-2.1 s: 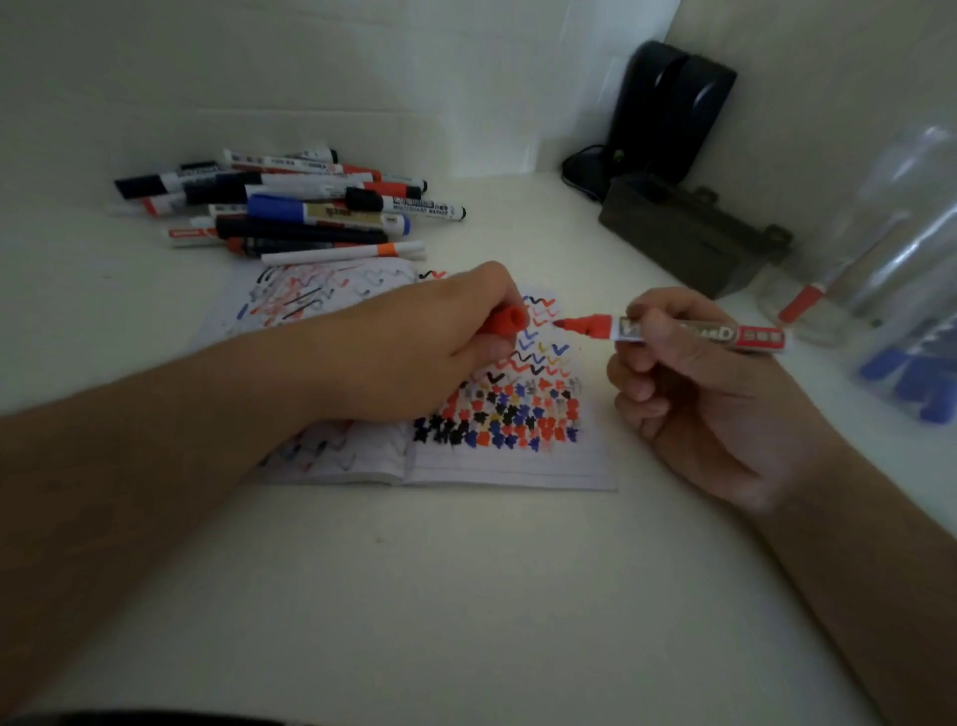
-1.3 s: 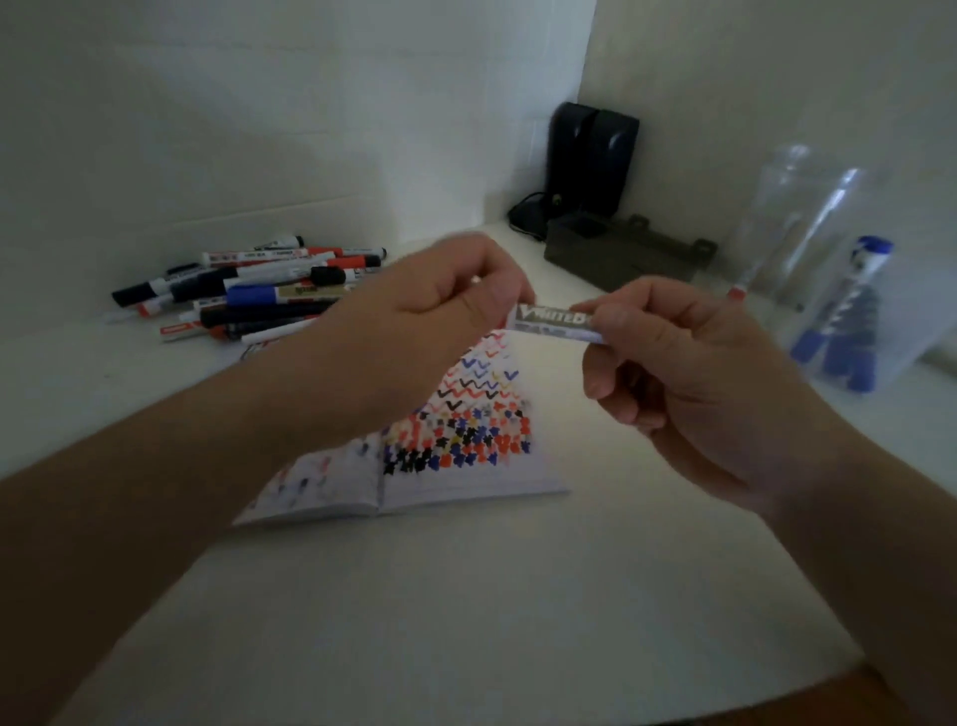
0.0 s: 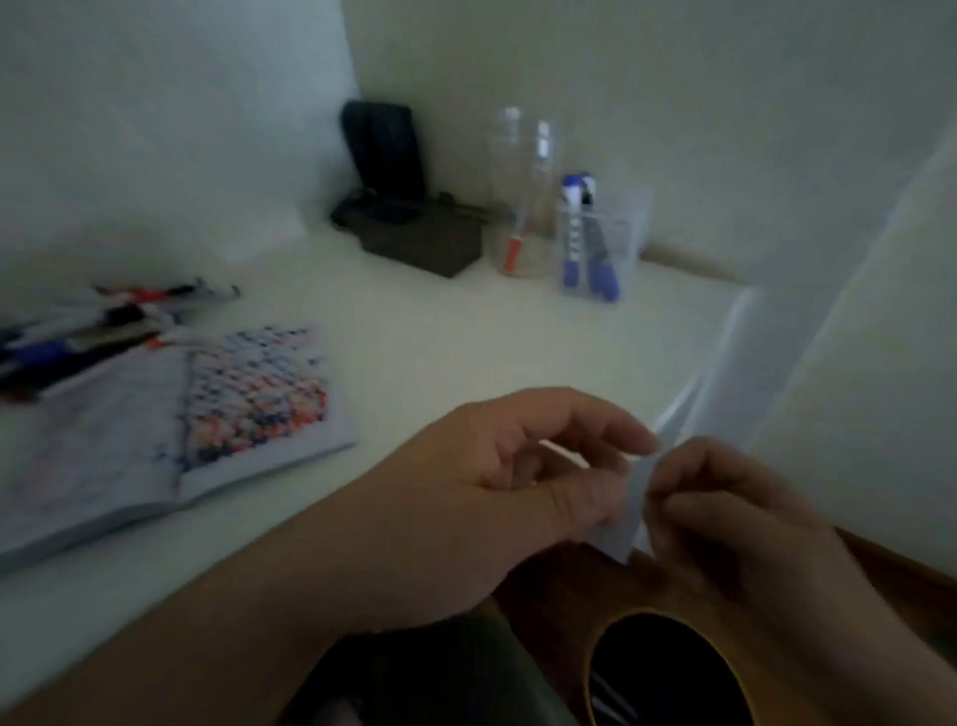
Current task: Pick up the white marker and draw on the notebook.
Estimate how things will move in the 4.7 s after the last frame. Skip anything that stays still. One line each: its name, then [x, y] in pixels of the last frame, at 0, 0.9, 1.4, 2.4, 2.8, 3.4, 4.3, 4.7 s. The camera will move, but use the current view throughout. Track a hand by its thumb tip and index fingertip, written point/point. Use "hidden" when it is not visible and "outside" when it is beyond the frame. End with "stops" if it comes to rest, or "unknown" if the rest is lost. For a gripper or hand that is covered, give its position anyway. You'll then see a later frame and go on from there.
thin white marker with orange band: [99, 368] [110, 345] [153, 304] [300, 340] [337, 352] [338, 356] [338, 352] [345, 356]
left hand: [610, 480]/[650, 452] [105, 344]/[94, 351] [150, 332]/[140, 310] [235, 423]/[255, 378] stops
right hand: [665, 550]/[657, 526] [195, 326]/[171, 316] [166, 317]/[169, 328] [265, 394]/[314, 381] [313, 387]/[337, 384] [309, 394]/[340, 387] [309, 392]/[344, 381] [322, 395]/[350, 386]

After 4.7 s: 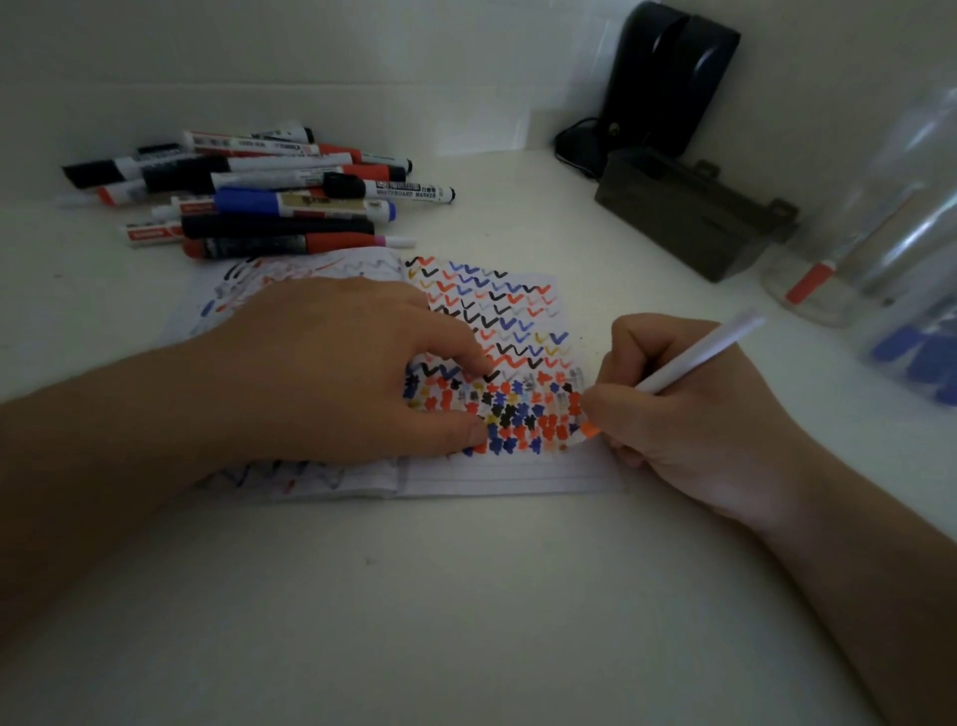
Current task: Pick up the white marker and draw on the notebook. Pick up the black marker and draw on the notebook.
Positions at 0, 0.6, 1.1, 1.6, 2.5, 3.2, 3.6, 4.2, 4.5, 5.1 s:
thin white marker with orange band: [668, 374] [673, 370] [678, 305] [623, 327] [547, 341] outside outside hidden hidden hidden
black marker with red cap: [281, 244] [281, 244] [281, 244] [281, 244] [281, 244] [281, 244] [281, 244] [281, 244] [305, 238] [360, 225]
left hand: [509, 428]/[509, 347] [514, 430]/[510, 350] [437, 313]/[494, 273] [491, 320]/[501, 324] [469, 332]/[503, 337] outside outside outside [477, 246]/[490, 243] [340, 209]/[331, 203]
right hand: [584, 400]/[633, 408] [581, 398]/[633, 402] [676, 280]/[657, 309] [674, 329]/[607, 331] [588, 328]/[542, 334] outside outside outside [644, 319]/[632, 315] [463, 238]/[449, 179]

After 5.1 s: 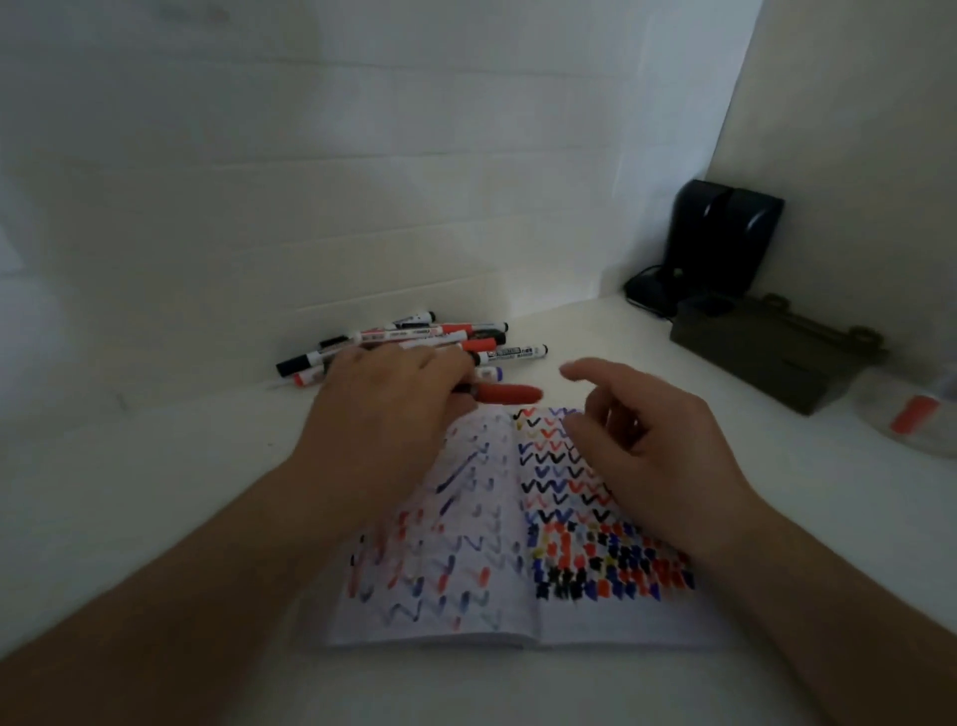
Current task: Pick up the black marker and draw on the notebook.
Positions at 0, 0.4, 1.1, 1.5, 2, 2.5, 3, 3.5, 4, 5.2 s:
black marker with red cap: [478, 392] [557, 435] [636, 428] [712, 388] [776, 526] [758, 536] [763, 537] [773, 523] [655, 503] outside
left hand: [474, 394]/[466, 388] [563, 426]/[563, 384] [596, 457]/[572, 473] [633, 517]/[605, 461] [634, 586]/[626, 528] [630, 585]/[620, 527] [633, 587]/[622, 528] [601, 524]/[588, 497] [622, 530]/[621, 515] unknown
right hand: [572, 415]/[558, 371] [552, 459]/[545, 432] [567, 440]/[604, 450] [658, 425]/[683, 402] [680, 542]/[729, 558] [662, 552]/[712, 572] [667, 558]/[713, 578] [682, 542]/[715, 535] [719, 519]/[678, 499] unknown

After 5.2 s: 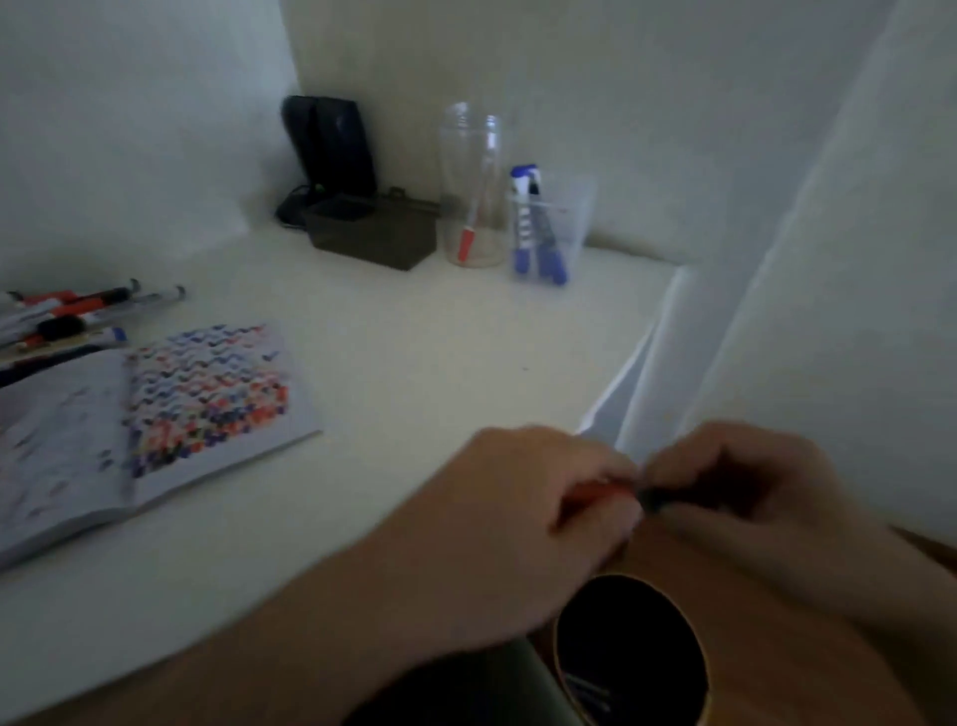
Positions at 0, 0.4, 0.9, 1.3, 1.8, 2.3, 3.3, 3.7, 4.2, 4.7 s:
black marker with red cap: [636, 495] [666, 671] hidden hidden hidden hidden hidden hidden hidden hidden
all-black marker: [48, 362] [48, 362] [48, 362] [48, 362] [48, 362] [58, 372] [199, 321] [311, 333] [343, 352] [356, 342]
left hand: [637, 499]/[646, 475] [654, 642]/[661, 624] [612, 461]/[645, 424] [52, 330]/[68, 316] [16, 380]/outside [5, 379]/outside [104, 336]/[109, 297] [182, 424]/[211, 395] stops
right hand: [646, 513]/[658, 486] [680, 706]/[690, 700] [619, 453]/[620, 451] [179, 334]/[157, 328] [172, 346]/[139, 348] [171, 341]/[138, 342] [98, 244]/[68, 294] [219, 393]/[238, 378] [247, 394]/[278, 390] [274, 388]/[301, 380]

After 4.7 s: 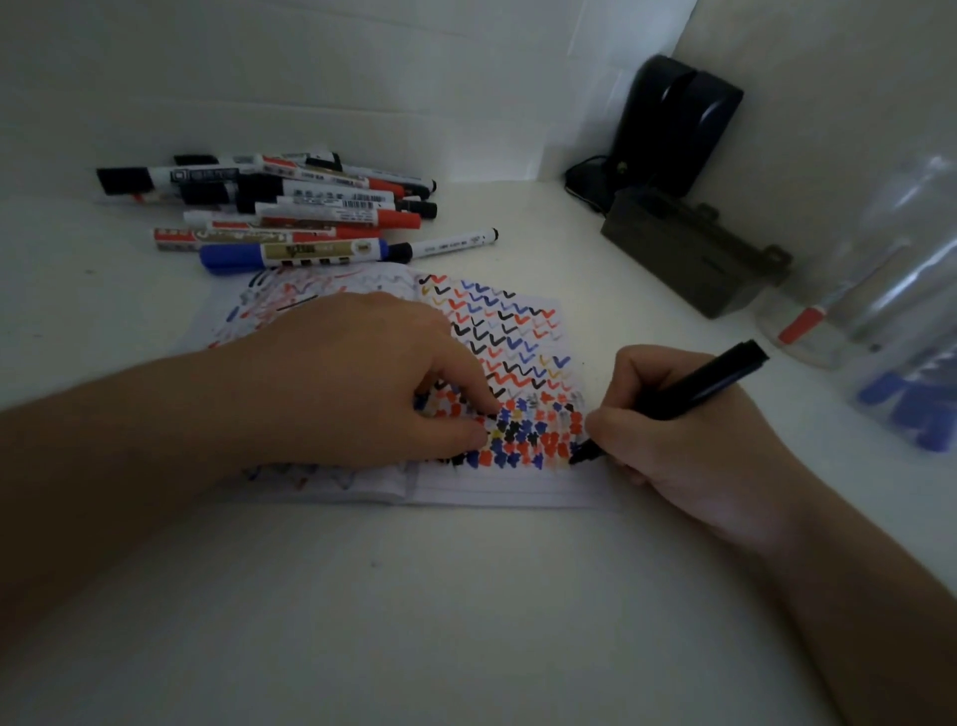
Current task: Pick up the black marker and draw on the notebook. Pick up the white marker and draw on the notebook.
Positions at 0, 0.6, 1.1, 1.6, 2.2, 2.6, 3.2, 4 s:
all-black marker: [671, 400] [672, 400] [628, 364] [613, 360] [543, 362] [529, 358] outside outside
left hand: [508, 430]/[517, 399] [513, 429]/[520, 397] [493, 380]/[506, 320] [496, 372]/[541, 335] [509, 326]/[513, 339] [514, 349]/[502, 340] outside outside
right hand: [586, 421]/[624, 432] [594, 423]/[626, 435] [695, 342]/[605, 349] [674, 352]/[595, 346] [569, 388]/[562, 363] [551, 374]/[558, 358] outside outside

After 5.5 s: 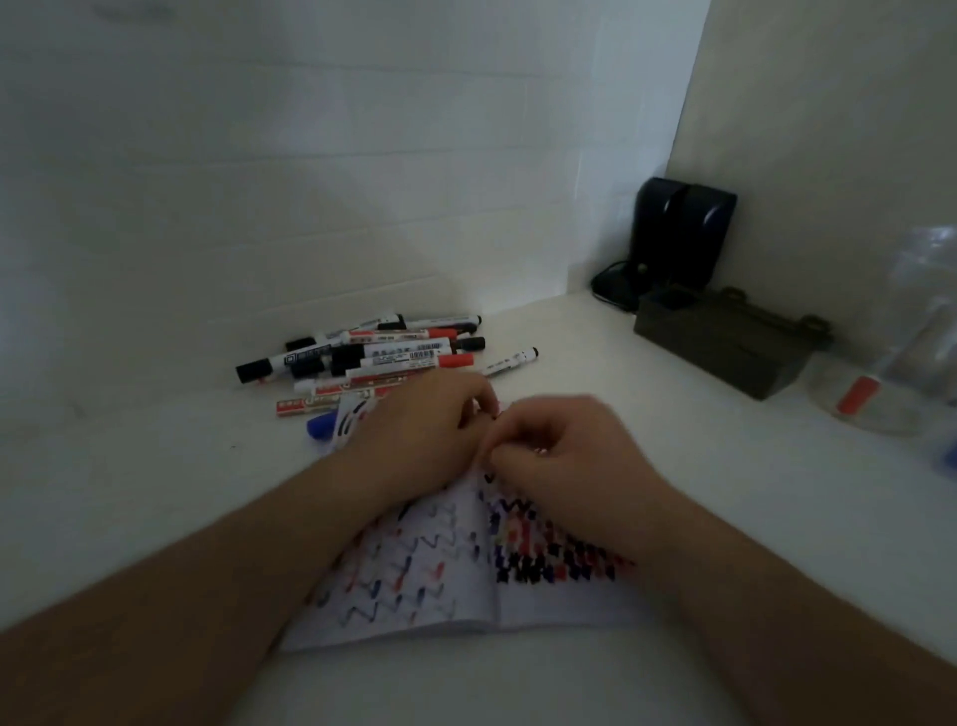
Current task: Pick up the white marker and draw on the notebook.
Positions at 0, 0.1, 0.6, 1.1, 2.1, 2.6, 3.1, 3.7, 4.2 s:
white marker with black cap: [505, 364] [505, 364] [508, 372] [635, 413] [717, 510] [718, 494] [724, 494] [734, 476] [675, 453]
left hand: [490, 410]/[498, 409] [495, 417]/[502, 416] [493, 410]/[470, 373] [570, 425]/[582, 415] [601, 521]/[622, 492] [602, 522]/[621, 495] [602, 520]/[621, 495] [575, 493]/[614, 469] [582, 482]/[578, 446]
right hand: [493, 449]/[472, 455] [529, 385]/[513, 381] [518, 373]/[513, 352] [570, 387]/[579, 426] [638, 548]/[649, 537] [632, 530]/[670, 545] [637, 537]/[680, 546] [635, 510]/[679, 513] [706, 444]/[642, 450]

